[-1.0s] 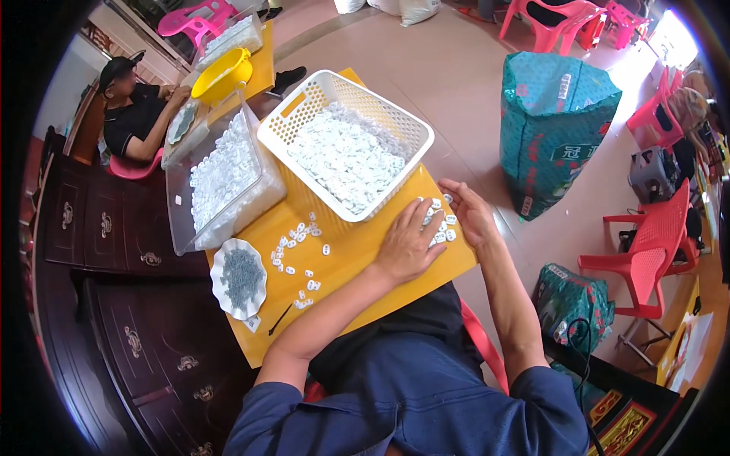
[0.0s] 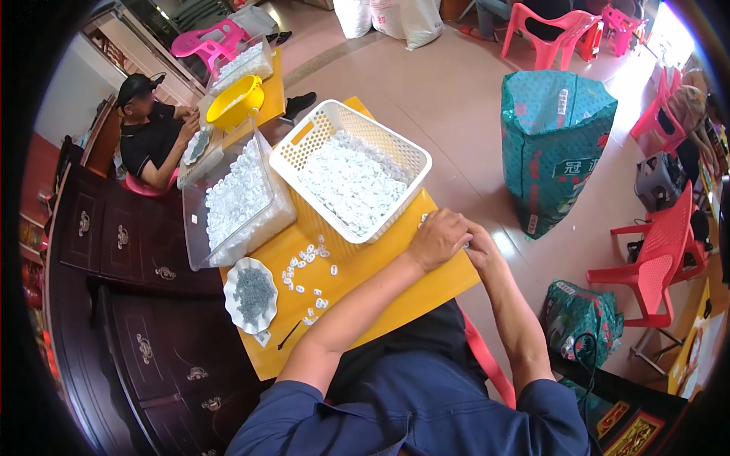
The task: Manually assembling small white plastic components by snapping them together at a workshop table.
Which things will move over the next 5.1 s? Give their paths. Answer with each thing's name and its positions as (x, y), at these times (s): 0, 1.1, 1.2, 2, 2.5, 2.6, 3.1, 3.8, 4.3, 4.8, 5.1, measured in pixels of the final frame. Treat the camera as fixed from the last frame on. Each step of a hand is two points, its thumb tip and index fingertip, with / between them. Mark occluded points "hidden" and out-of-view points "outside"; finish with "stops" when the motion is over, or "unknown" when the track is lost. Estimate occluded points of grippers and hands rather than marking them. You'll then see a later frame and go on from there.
handful of white plastic pieces: (465, 243) (471, 252) (471, 252) (458, 265) (441, 275) (438, 277) (374, 167) hidden hidden hidden hidden
small bunch of white plastic pieces: hidden (407, 233) (407, 233) (407, 233) (407, 233) (407, 233) (407, 233) (431, 241) (436, 247) (442, 254) (449, 256)
left hand: (470, 237)/(466, 230) (451, 231)/(437, 234) (446, 227)/(432, 232) (478, 261)/(455, 261) (418, 268)/(420, 279) (370, 257)/(389, 281) (395, 276)/(402, 293) (440, 257)/(428, 247) (446, 255)/(427, 212) (453, 249)/(437, 210) (457, 273)/(447, 227)
right hand: (458, 216)/(444, 217) (461, 229)/(446, 231) (463, 227)/(451, 231) (454, 237)/(436, 237) (439, 246)/(426, 252) (437, 233)/(433, 247) (371, 122)/(361, 133) (475, 202)/(451, 204) (465, 193)/(437, 192) (467, 196)/(440, 194) (475, 207)/(448, 205)

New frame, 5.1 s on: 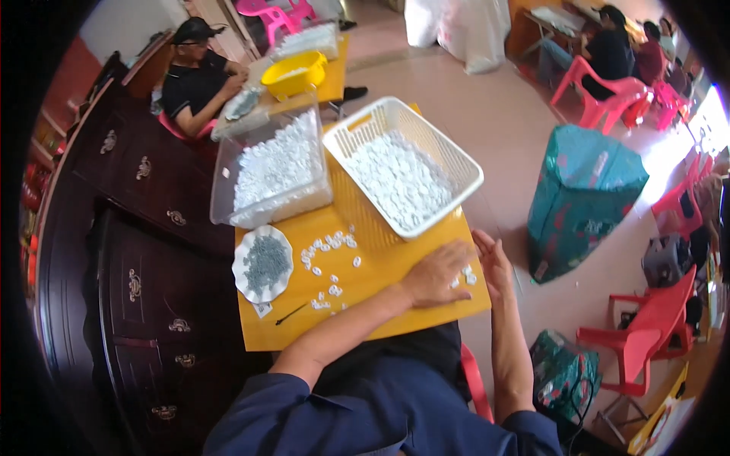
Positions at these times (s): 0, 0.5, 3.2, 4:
left hand: (469, 295)/(470, 249) (484, 279)/(490, 243) (323, 367)/(322, 359) unknown
right hand: (498, 238)/(473, 230) (499, 240)/(474, 229) (392, 209)/(380, 188) outside

